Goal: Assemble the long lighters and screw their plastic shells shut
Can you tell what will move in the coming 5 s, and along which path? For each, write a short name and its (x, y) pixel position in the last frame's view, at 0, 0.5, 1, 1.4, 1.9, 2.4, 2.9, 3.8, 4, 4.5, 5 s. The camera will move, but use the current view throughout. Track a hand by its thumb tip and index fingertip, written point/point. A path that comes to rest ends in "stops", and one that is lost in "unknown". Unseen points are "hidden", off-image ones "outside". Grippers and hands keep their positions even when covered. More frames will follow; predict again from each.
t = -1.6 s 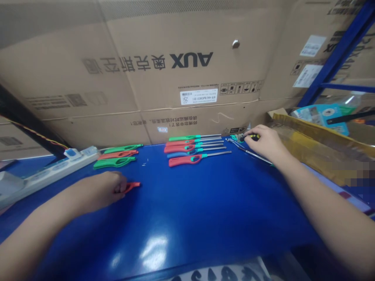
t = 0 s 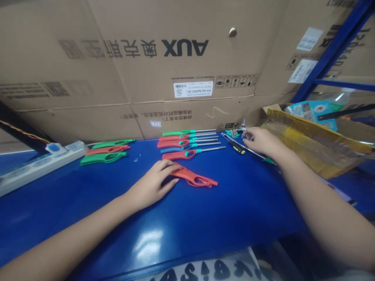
red lighter shell half (base): (192, 177) (185, 174) (193, 162) (193, 184) (193, 182) (185, 183) (181, 183) stops
red lighter shell half (cover): (192, 180) (184, 178) (189, 170) (187, 168) (175, 169) stops
metal lighter tube with wires: hidden hidden hidden hidden hidden (252, 145) (217, 144) (204, 166) (203, 168) (203, 170) (202, 172)
left hand: (177, 179)/(183, 168) (176, 178)/(178, 171) (175, 172)/(174, 169) (173, 173)/(173, 173) (178, 186)/(183, 182) (164, 180)/(167, 180) (170, 167)/(174, 159) (178, 175)/(184, 183) (175, 176)/(178, 180) (171, 178)/(175, 181) (165, 184)/(176, 180)
right hand: (244, 141)/(242, 140) (204, 185)/(207, 182) (208, 160)/(212, 163) (206, 176)/(217, 177) (246, 145)/(245, 144) (242, 139)/(243, 142) (220, 146)/(220, 147) (210, 169)/(207, 167) (209, 171)/(205, 168) stops

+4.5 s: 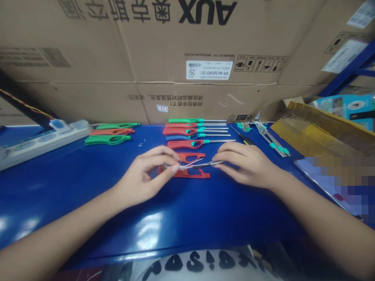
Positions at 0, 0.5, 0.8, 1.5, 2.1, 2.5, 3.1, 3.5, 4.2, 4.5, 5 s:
metal lighter tube with wires: (213, 162) (212, 163) (212, 164) (210, 166) (205, 173) (201, 174) (205, 175) (205, 175) (198, 180) (198, 181) (197, 183)
left hand: (178, 167)/(182, 170) (171, 172)/(184, 169) (169, 172)/(180, 168) (175, 175)/(184, 173) (179, 178)/(189, 174) (188, 187)/(191, 174) (184, 183)/(188, 179) (184, 178)/(186, 179) (191, 185)/(192, 179) (189, 185)/(195, 180) (190, 188)/(195, 183)
right hand: (219, 165)/(214, 163) (219, 165)/(214, 163) (218, 166)/(214, 163) (216, 167)/(212, 164) (207, 177)/(201, 174) (206, 178)/(200, 176) (205, 180)/(203, 176) (205, 181)/(202, 177) (202, 183)/(198, 183) (203, 184)/(198, 183) (202, 187)/(199, 183)

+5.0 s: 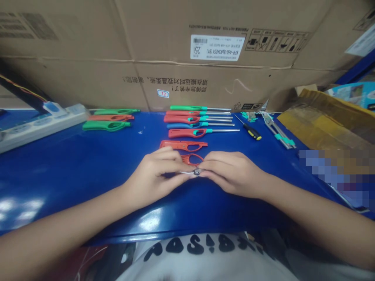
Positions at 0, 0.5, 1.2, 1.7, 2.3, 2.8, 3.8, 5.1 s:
metal lighter tube with wires: (199, 172) (200, 175) (214, 159) (216, 160) (215, 160) (216, 158) stops
left hand: (191, 176)/(198, 171) (192, 178)/(198, 176) (186, 161)/(190, 151) (180, 160)/(189, 157) (181, 159)/(187, 157) (180, 157)/(183, 157) (182, 165)/(188, 158) (181, 165)/(187, 161)
right hand: (204, 175)/(200, 172) (202, 178)/(200, 179) (207, 159)/(216, 164) (208, 162)/(214, 163) (208, 162)/(215, 162) (208, 159)/(214, 160) (207, 158)/(210, 157) (213, 158)/(211, 159)

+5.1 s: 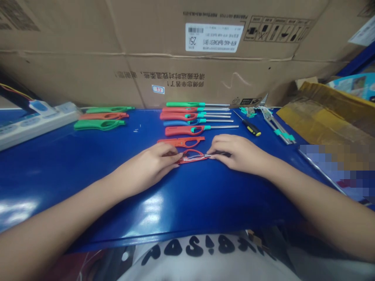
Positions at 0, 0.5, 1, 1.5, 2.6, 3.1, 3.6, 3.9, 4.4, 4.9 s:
red lighter shell half (base): (187, 158) (187, 158) (190, 160) (191, 162) (188, 162) (185, 163) (185, 164) stops
metal lighter tube with wires: (216, 154) (217, 154) (218, 158) (219, 158) (216, 162) stops
left hand: (178, 164)/(185, 160) (179, 165)/(186, 161) (181, 167)/(187, 162) (183, 168)/(188, 164) (183, 170)/(193, 168) (183, 172)/(194, 169) (183, 175)/(193, 171) (184, 175)/(194, 170) (180, 177)/(194, 171) (178, 179)/(193, 171)
right hand: (212, 156)/(209, 157) (210, 154)/(210, 157) (211, 158)/(216, 161) (211, 160)/(217, 161) (201, 165)/(199, 167) (202, 165)/(199, 167) (204, 166)/(200, 168) (204, 165)/(201, 167) (208, 167)/(203, 170) (209, 168)/(204, 171)

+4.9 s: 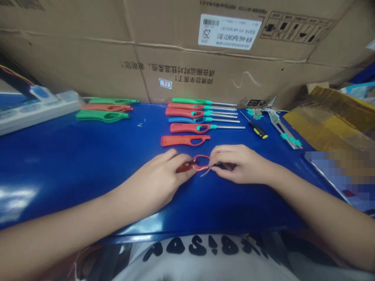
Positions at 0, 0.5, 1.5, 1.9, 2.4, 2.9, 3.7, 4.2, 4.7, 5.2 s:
red lighter shell half (base): (191, 165) (189, 165) (198, 162) (198, 163) (196, 163) (199, 162) (192, 165) (187, 169) (186, 169) (190, 167)
metal lighter tube with wires: (224, 162) (224, 161) (235, 161) stops
teal plastic trigger: hidden hidden hidden hidden (264, 118) (267, 109) (213, 152) (201, 164) (199, 165) (202, 166)
left hand: (183, 177)/(198, 171) (180, 178)/(197, 169) (180, 172)/(198, 166) (177, 171)/(200, 168) (172, 174)/(197, 175) (181, 172)/(198, 170) (188, 169)/(196, 162) (190, 174)/(196, 164) (190, 174)/(196, 164) (191, 178)/(202, 170)
right hand: (215, 168)/(210, 171) (213, 169)/(209, 170) (232, 136)/(225, 132) (267, 121)/(255, 111) (266, 123)/(256, 118) (257, 110)/(260, 116) (218, 156)/(220, 157) (208, 169)/(207, 170) (211, 168)/(207, 170) (214, 171)/(207, 169)

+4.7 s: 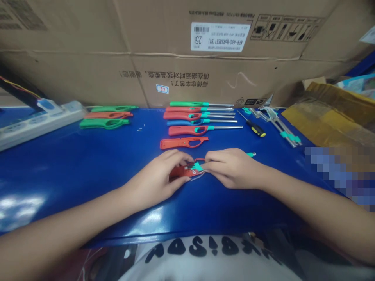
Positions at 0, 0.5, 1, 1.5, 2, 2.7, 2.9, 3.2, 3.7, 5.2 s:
red lighter shell half (base): (184, 171) (188, 168) (192, 171) (192, 169) (190, 168) (197, 168) (198, 167) (197, 167) (187, 169) (187, 169)
small piezo igniter with wire: hidden hidden hidden hidden hidden hidden hidden (270, 115) (188, 154) (193, 166)
left hand: (188, 176)/(194, 165) (189, 179)/(200, 170) (190, 178)/(192, 171) (187, 178)/(197, 172) (186, 178)/(201, 173) (184, 175)/(193, 169) (184, 176)/(189, 173) (184, 176)/(185, 177) (193, 159)/(198, 156) (193, 168)/(197, 168)
right hand: (209, 169)/(206, 171) (212, 172)/(206, 169) (209, 174)/(203, 172) (213, 170)/(212, 172) (214, 173)/(211, 175) (264, 120)/(263, 113) (262, 120)/(264, 117) (269, 118)/(269, 120) (207, 158)/(204, 156) (202, 166)/(204, 166)

